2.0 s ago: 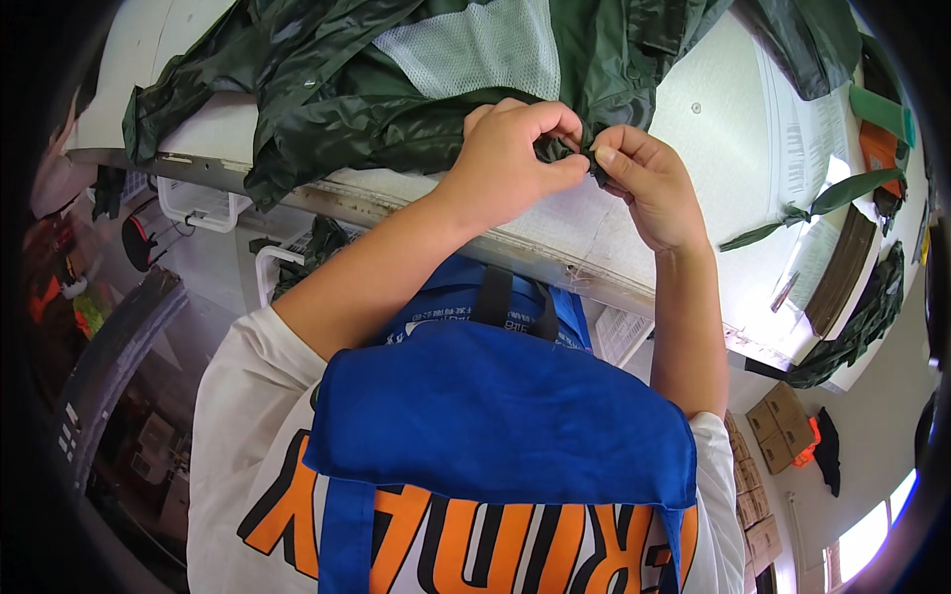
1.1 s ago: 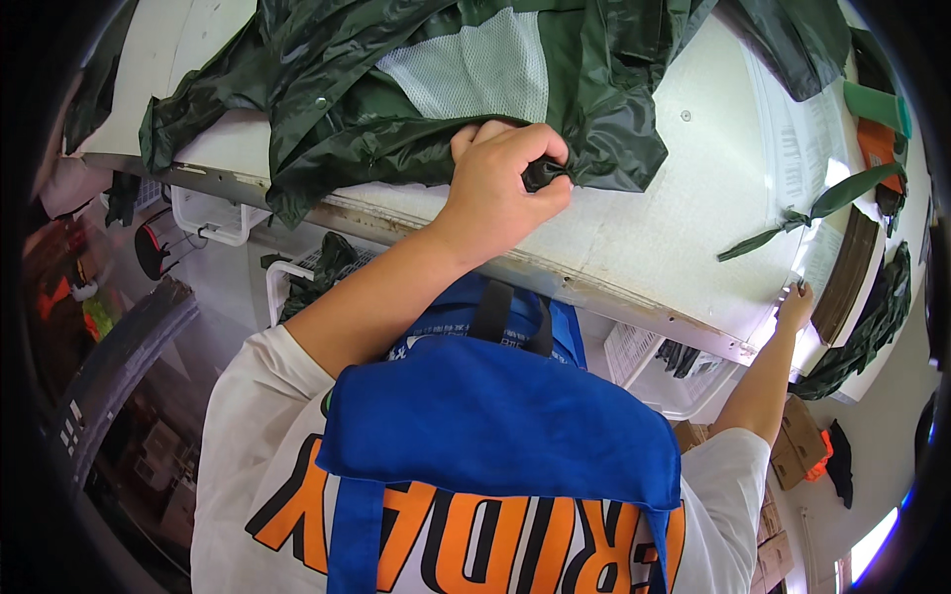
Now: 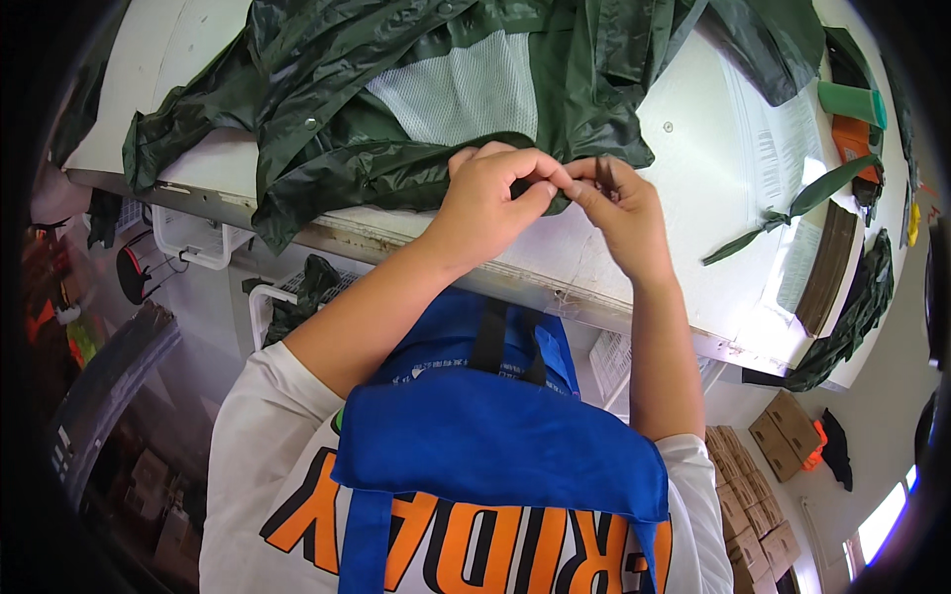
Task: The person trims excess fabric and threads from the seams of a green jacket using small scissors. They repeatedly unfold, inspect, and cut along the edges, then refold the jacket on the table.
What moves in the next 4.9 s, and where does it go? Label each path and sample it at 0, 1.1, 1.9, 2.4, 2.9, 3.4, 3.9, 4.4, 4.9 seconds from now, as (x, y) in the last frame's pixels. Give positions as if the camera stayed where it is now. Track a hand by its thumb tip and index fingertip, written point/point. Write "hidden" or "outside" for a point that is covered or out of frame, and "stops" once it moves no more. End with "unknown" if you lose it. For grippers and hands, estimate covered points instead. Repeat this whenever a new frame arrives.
dark green jacket with mesh lining: (438, 89) (439, 115) (440, 132) (465, 76) (558, 49) (579, 35) (562, 49) (569, 55) (568, 54)
small metal thread snips: (606, 178) (619, 205) (622, 211) (660, 225) (732, 252) (763, 288) (726, 296) (714, 294) (705, 289)
left hand: (546, 192)/(559, 182) (560, 218)/(569, 183) (551, 199)/(564, 185) (620, 205)/(626, 201) (646, 186)/(645, 178) (651, 186)/(655, 176) (630, 197)/(633, 185) (623, 209)/(629, 195) (619, 213)/(621, 198)
right hand: (569, 188)/(565, 177) (587, 200)/(591, 193) (566, 216)/(605, 190) (616, 215)/(622, 195) (663, 228)/(689, 217) (749, 291)/(704, 221) (687, 282)/(634, 251) (662, 272)/(624, 250) (654, 269)/(620, 246)

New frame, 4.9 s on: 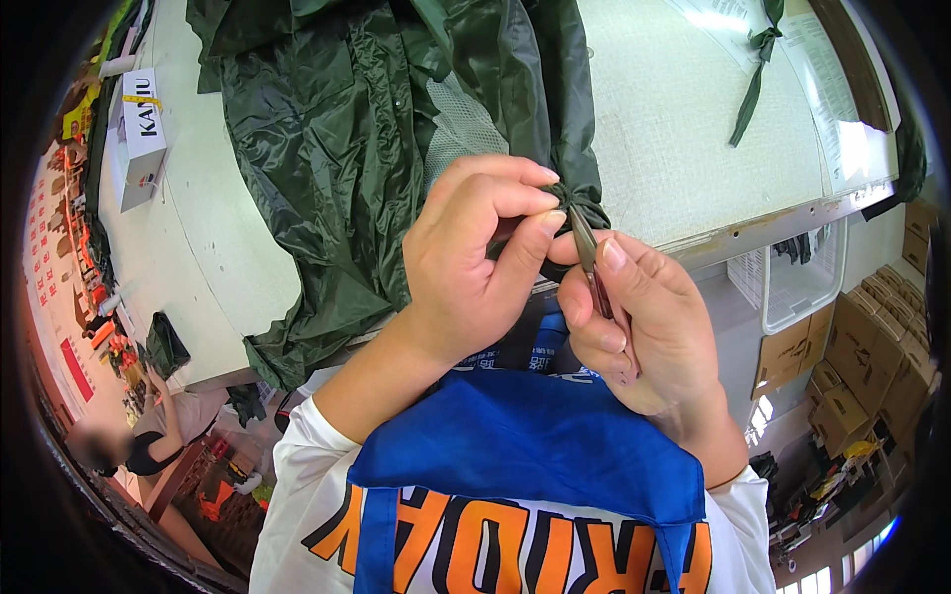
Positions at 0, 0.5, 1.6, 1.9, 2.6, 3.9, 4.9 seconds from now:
dark green jacket with mesh lining: (401, 148) (405, 150) (448, 174) (453, 173) (446, 163) (460, 150) (451, 161)
small metal thread snips: (596, 275) hidden (768, 82) stops
left hand: (551, 215)/(540, 204) (555, 212)/(549, 175) (583, 261)/(571, 226) (603, 254)/(596, 226) (566, 265)/(553, 251) (624, 222)/(617, 207) (627, 224)/(620, 224)
right hand: (615, 240)/(563, 248) (638, 222)/(652, 181) (611, 178)/(607, 165) (627, 167)/(625, 152) (591, 203)/(589, 193) (643, 186)/(636, 177) (640, 222)/(637, 208)

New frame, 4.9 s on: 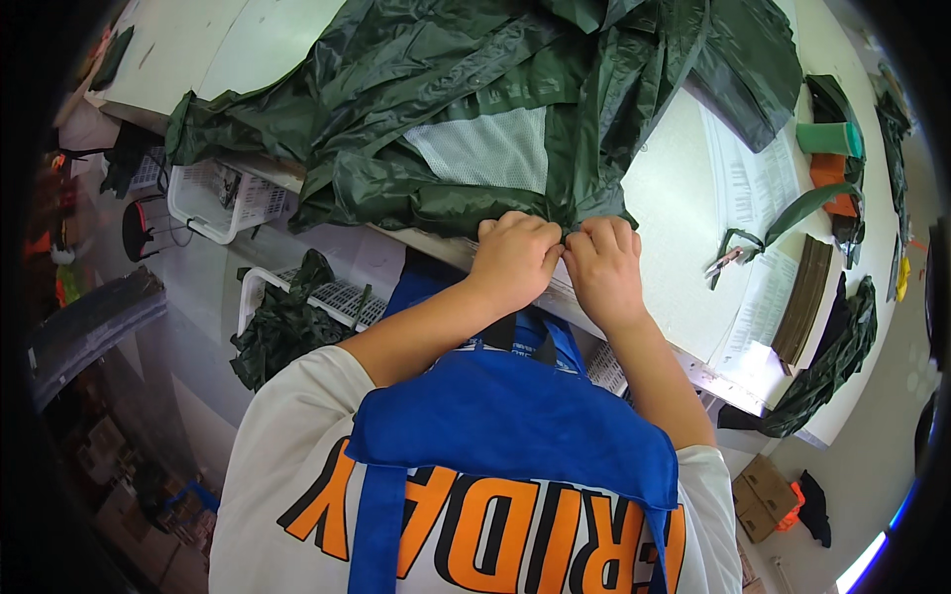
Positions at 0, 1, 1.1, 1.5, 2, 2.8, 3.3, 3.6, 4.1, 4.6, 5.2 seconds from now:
left hand: (556, 250)/(550, 246) (512, 243)/(509, 234) (506, 236)/(501, 231) (464, 245)/(463, 225) (437, 235)/(436, 218) (453, 217)/(454, 204) (466, 239)/(465, 228) (510, 247)/(524, 221) (514, 246)/(514, 232) (517, 243)/(521, 224) (525, 246)/(521, 237)
right hand: (567, 254)/(574, 242) (545, 249)/(543, 245) (546, 249)/(544, 244) (550, 241)/(558, 232) (478, 223)/(486, 199) (497, 216)/(500, 191) (526, 237)/(530, 203) (532, 234)/(535, 202) (541, 242)/(543, 221) (540, 240)/(544, 222) (545, 249)/(547, 224)

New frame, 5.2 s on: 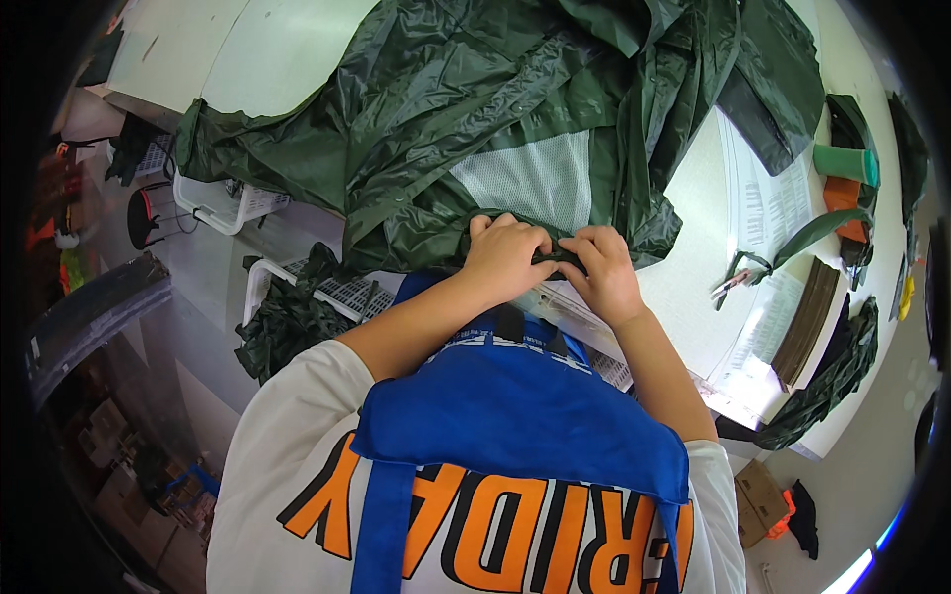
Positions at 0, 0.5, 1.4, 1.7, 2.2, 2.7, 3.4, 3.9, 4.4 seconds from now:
dark green jacket with mesh lining: (528, 119) (531, 114) (531, 140) (541, 137) (567, 121) (534, 96) (530, 82) (528, 77) (521, 82)
small metal thread snips: (731, 284) (731, 284) (731, 284) (731, 284) (742, 280) (772, 311) (603, 228) (574, 227) (619, 224)
left hand: (547, 263)/(542, 254) (553, 256)/(545, 251) (431, 235)/(418, 234) (450, 239)/(460, 210) (472, 215)/(494, 211) (520, 209)/(498, 210) (516, 196)/(497, 194) stops
right hand: (566, 268)/(570, 244) (568, 265)/(572, 252) (577, 266)/(588, 264) (612, 255)/(622, 250) (738, 272)/(748, 278) (767, 322)/(776, 314) (598, 250)/(604, 187) (580, 244)/(573, 197) (603, 242)/(614, 198)

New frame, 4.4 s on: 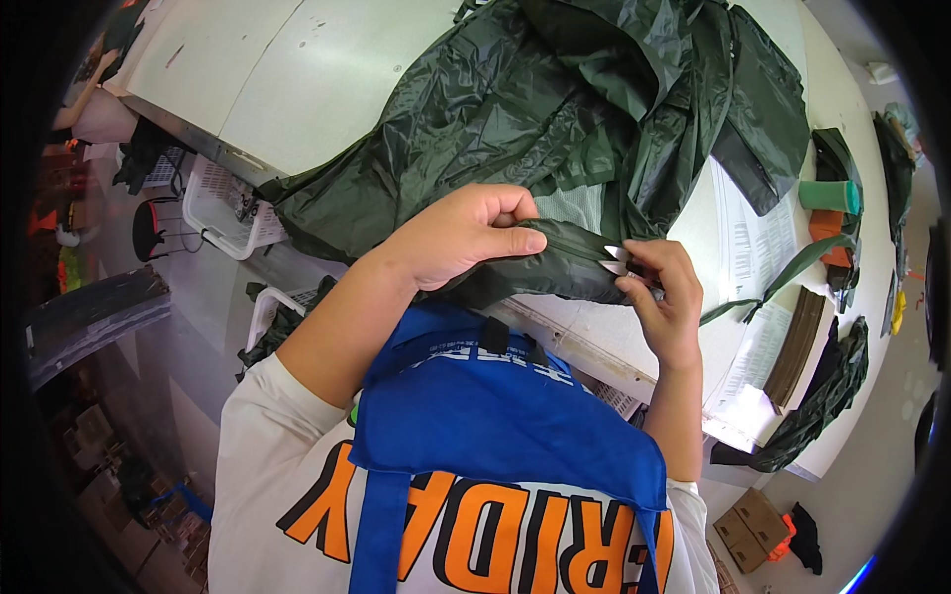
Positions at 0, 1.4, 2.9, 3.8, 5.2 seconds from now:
dark green jacket with mesh lining: (557, 148) (574, 130) (585, 109) (501, 56) (472, 58)
small metal thread snips: (627, 266) hidden (723, 224) (445, 117) (416, 165)
left hand: (547, 244)/(531, 241) (335, 242)/(312, 198) (425, 113)/(411, 97) (356, 202)/(352, 187) (345, 190)/(371, 140)
right hand: (614, 281)/(624, 244) (679, 243)/(696, 237) (696, 227)/(694, 180) (407, 141)/(424, 113) (404, 189)/(422, 149)

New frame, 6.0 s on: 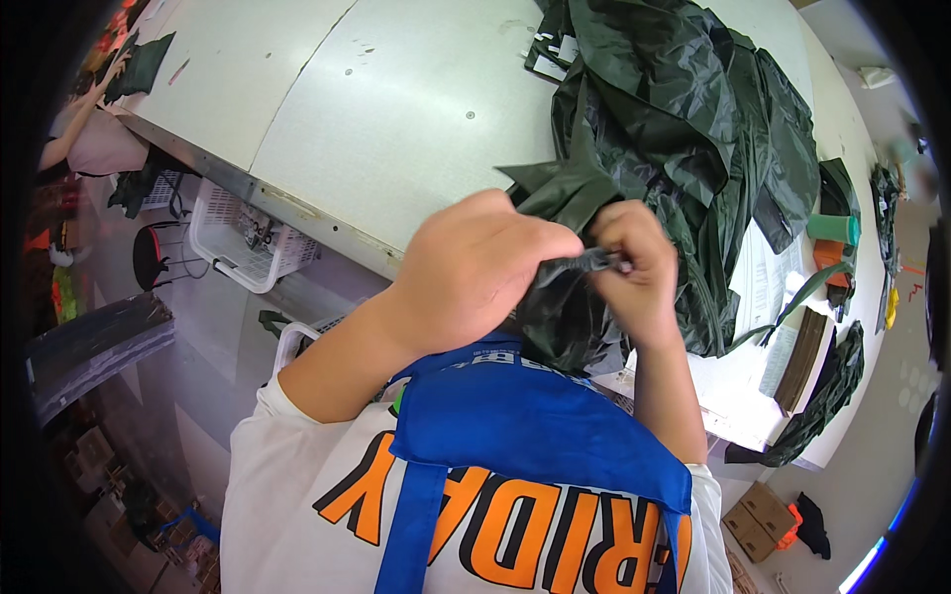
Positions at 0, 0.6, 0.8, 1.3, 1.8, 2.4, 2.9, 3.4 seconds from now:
dark green jacket with mesh lining: (654, 186) (663, 177) (656, 178) (635, 198) (625, 198) (632, 185) (649, 187) (656, 196)
small metal thread snips: (615, 264) (651, 241) (560, 290) (601, 332) (639, 211) (649, 303) (627, 309) (629, 326)
left hand: (530, 261)/(563, 240) (479, 227)/(484, 192) (416, 221)/(424, 183) (501, 152)/(502, 104) (542, 157)/(545, 145) (493, 179)/(500, 179) (593, 146)/(606, 126) (623, 241)/(640, 235)
right hand: (594, 267)/(608, 251) (574, 236)/(609, 256) (516, 297)/(553, 268) (599, 334)/(605, 318) (625, 214)/(632, 202) (639, 284)/(642, 266) (620, 291)/(625, 271) (621, 297)/(628, 286)

